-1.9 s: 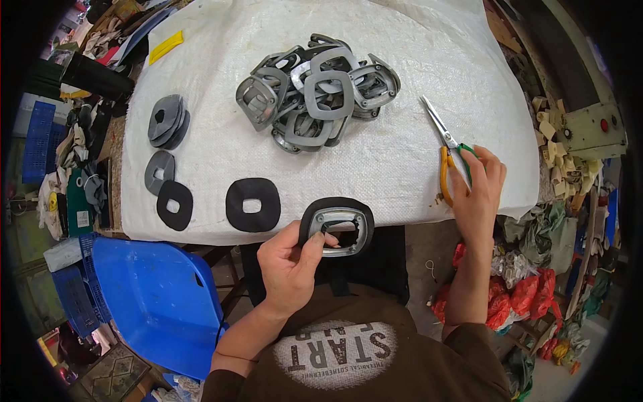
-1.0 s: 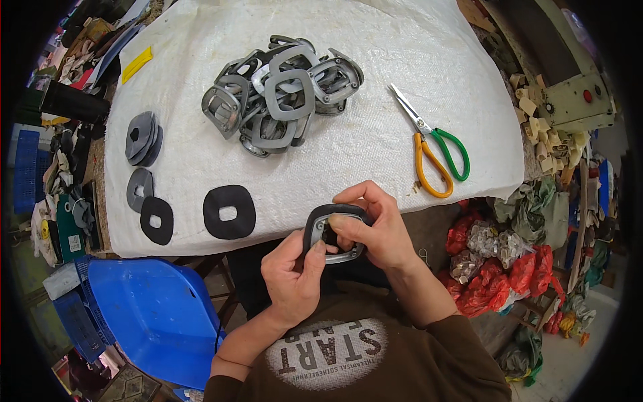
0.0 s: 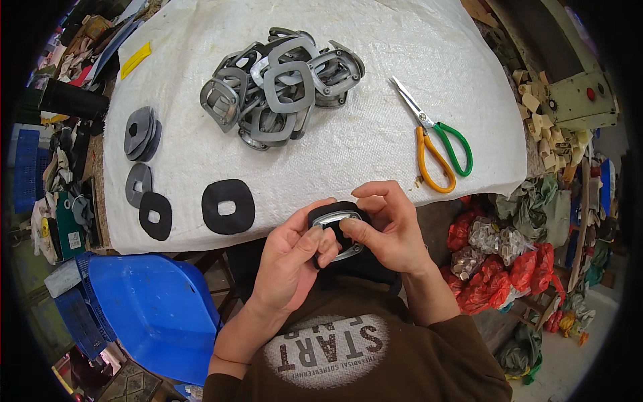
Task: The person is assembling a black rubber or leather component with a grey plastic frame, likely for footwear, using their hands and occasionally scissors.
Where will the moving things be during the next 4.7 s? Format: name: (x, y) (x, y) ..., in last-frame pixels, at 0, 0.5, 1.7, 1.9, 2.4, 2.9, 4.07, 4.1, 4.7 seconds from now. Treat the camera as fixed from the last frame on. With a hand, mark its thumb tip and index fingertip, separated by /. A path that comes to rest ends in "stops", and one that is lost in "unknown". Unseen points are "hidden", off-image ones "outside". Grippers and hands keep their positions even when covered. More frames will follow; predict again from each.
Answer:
grey buckle frame with black fabric cover: (338, 230) (344, 233) (352, 225) (351, 228) (352, 227) (340, 220) (333, 212) stops
left hand: (320, 228)/(332, 203) (310, 237)/(304, 195) (322, 232)/(322, 232) (319, 234)/(318, 235) (328, 236)/(336, 224) (321, 230)/(335, 224) (319, 227)/(324, 216) (319, 228)/(323, 216) (329, 236)/(328, 221)
right hand: (345, 227)/(352, 192) (349, 225)/(358, 168) (359, 223)/(368, 180) (357, 225)/(366, 183) (362, 222)/(372, 171) (373, 226)/(361, 182) (342, 237)/(351, 194) (342, 237)/(350, 195) (344, 230)/(352, 191)

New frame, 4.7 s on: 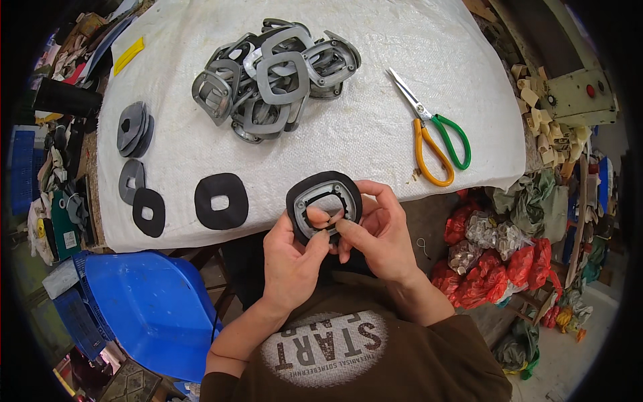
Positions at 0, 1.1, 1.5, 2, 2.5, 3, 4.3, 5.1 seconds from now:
grey buckle frame with black fabric cover: (325, 207) (321, 208) (333, 226) (321, 221) (322, 221) (320, 221) (336, 215) (338, 215)
left hand: (324, 231)/(323, 215) (326, 231)/(319, 221) (335, 248)/(327, 238) (325, 245)/(319, 234) (326, 244)/(319, 233) (334, 239)/(324, 225) (314, 231)/(327, 212) (319, 230)/(331, 220)
right hand: (339, 225)/(348, 185) (348, 222)/(353, 172) (374, 198)/(333, 183) (348, 230)/(353, 179) (348, 234)/(352, 189) (349, 222)/(353, 185) (334, 231)/(351, 176) (339, 231)/(357, 168)

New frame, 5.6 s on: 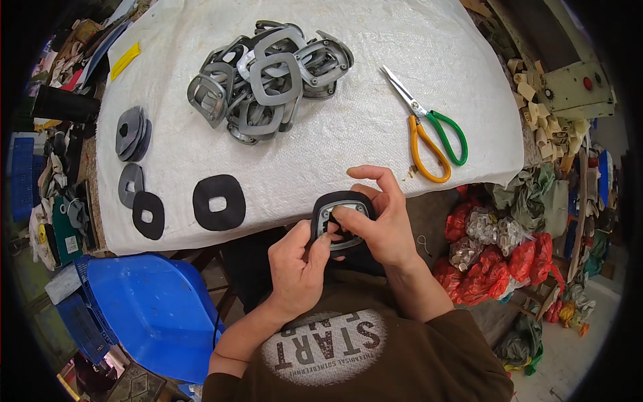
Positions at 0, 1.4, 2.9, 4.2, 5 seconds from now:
grey buckle frame with black fabric cover: (343, 221) (327, 215) (335, 239) (322, 216) (317, 218)
left hand: (325, 233)/(334, 227) (313, 218)/(320, 218) (315, 222)/(343, 235) (291, 213)/(304, 208) (304, 212)/(297, 225)
right hand: (338, 214)/(347, 174) (341, 223)/(347, 174) (347, 232)/(346, 211) (354, 210)/(357, 213) (337, 222)/(343, 221)

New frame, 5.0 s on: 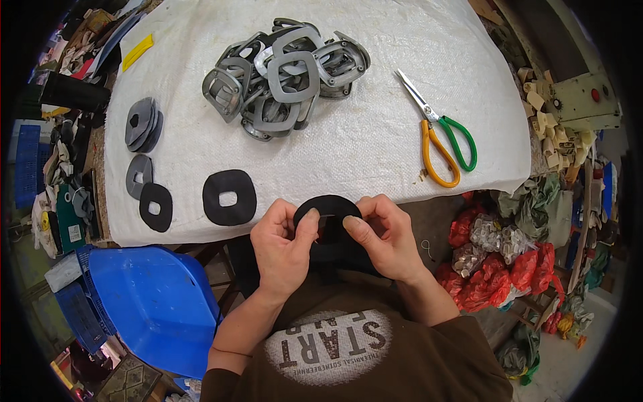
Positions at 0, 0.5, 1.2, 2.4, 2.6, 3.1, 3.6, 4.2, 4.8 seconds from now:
grey buckle frame with black fabric cover: (328, 217) (331, 219) (327, 215) (325, 218) (329, 222) (337, 231) (333, 228) (332, 221) (336, 238)
left hand: (315, 211)/(307, 224) (318, 220)/(315, 209) (315, 214)/(307, 219) (313, 223)/(301, 223) (318, 225)/(306, 225) (325, 231)/(315, 227) (323, 228)/(312, 224) (321, 223)/(313, 217) (332, 236)/(321, 223)
right hand: (347, 222)/(353, 221) (353, 215)/(359, 214) (356, 214)/(358, 214) (360, 223)/(351, 216) (362, 223)/(357, 223) (374, 232)/(358, 221) (368, 220)/(364, 221) (371, 215)/(364, 215) (374, 243)/(367, 238)

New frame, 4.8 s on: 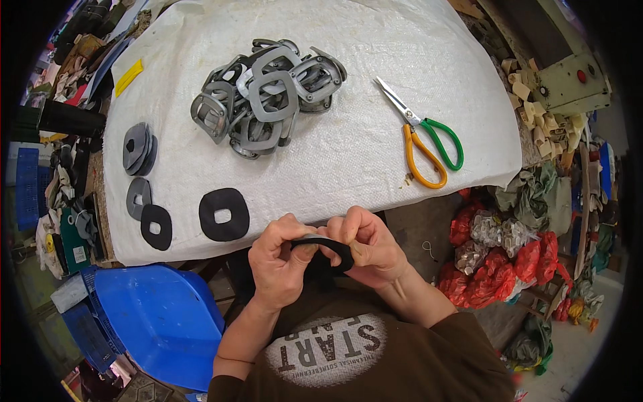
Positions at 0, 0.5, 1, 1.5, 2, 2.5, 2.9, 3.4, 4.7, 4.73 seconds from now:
grey buckle frame with black fabric cover: (323, 247) (315, 234) (327, 251) (323, 245) (331, 261) (316, 233) (309, 231) (320, 249) stops
left hand: (319, 246)/(308, 233) (313, 234)/(305, 225) (328, 245)/(319, 235) (324, 242)/(316, 233) (324, 253)/(324, 246) (310, 234)/(303, 218) (305, 237)/(304, 232) (319, 253)/(314, 242) (321, 250)/(320, 239) (320, 248)/(319, 237)
right hand: (358, 249)/(353, 244) (351, 228)/(348, 229) (345, 229)/(342, 240) (350, 237)/(350, 245) (350, 244)/(342, 245) (334, 244)/(336, 238) (348, 226)/(341, 228) (351, 246)/(342, 245) (352, 226)/(335, 230) (354, 223)/(333, 228)

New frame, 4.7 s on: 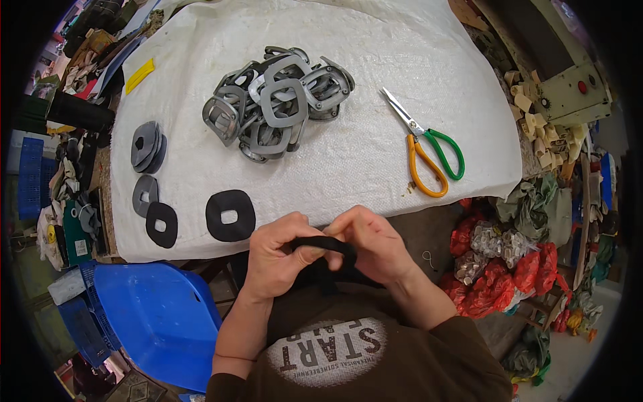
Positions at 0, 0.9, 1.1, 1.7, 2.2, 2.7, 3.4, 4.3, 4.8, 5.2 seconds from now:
grey buckle frame with black fabric cover: (325, 247) (324, 248) (326, 246) (319, 234) (323, 238) (316, 234) (317, 232) (322, 229) (324, 226) (331, 236)
left hand: (324, 250)/(324, 240) (332, 250)/(330, 237) (331, 252)/(331, 237) (312, 237)/(304, 222) (317, 240)/(303, 231) (314, 237)/(304, 230) (321, 235)/(309, 228) (325, 233)/(320, 224) (317, 232)/(314, 231) (326, 238)/(318, 237)
right hand: (359, 227)/(338, 232) (346, 229)/(346, 234) (351, 223)/(345, 231) (358, 229)/(354, 237) (355, 232)/(342, 239) (351, 228)/(347, 235) (353, 228)/(342, 231) (352, 233)/(352, 231) (358, 229)/(352, 228) (366, 239)/(349, 229)

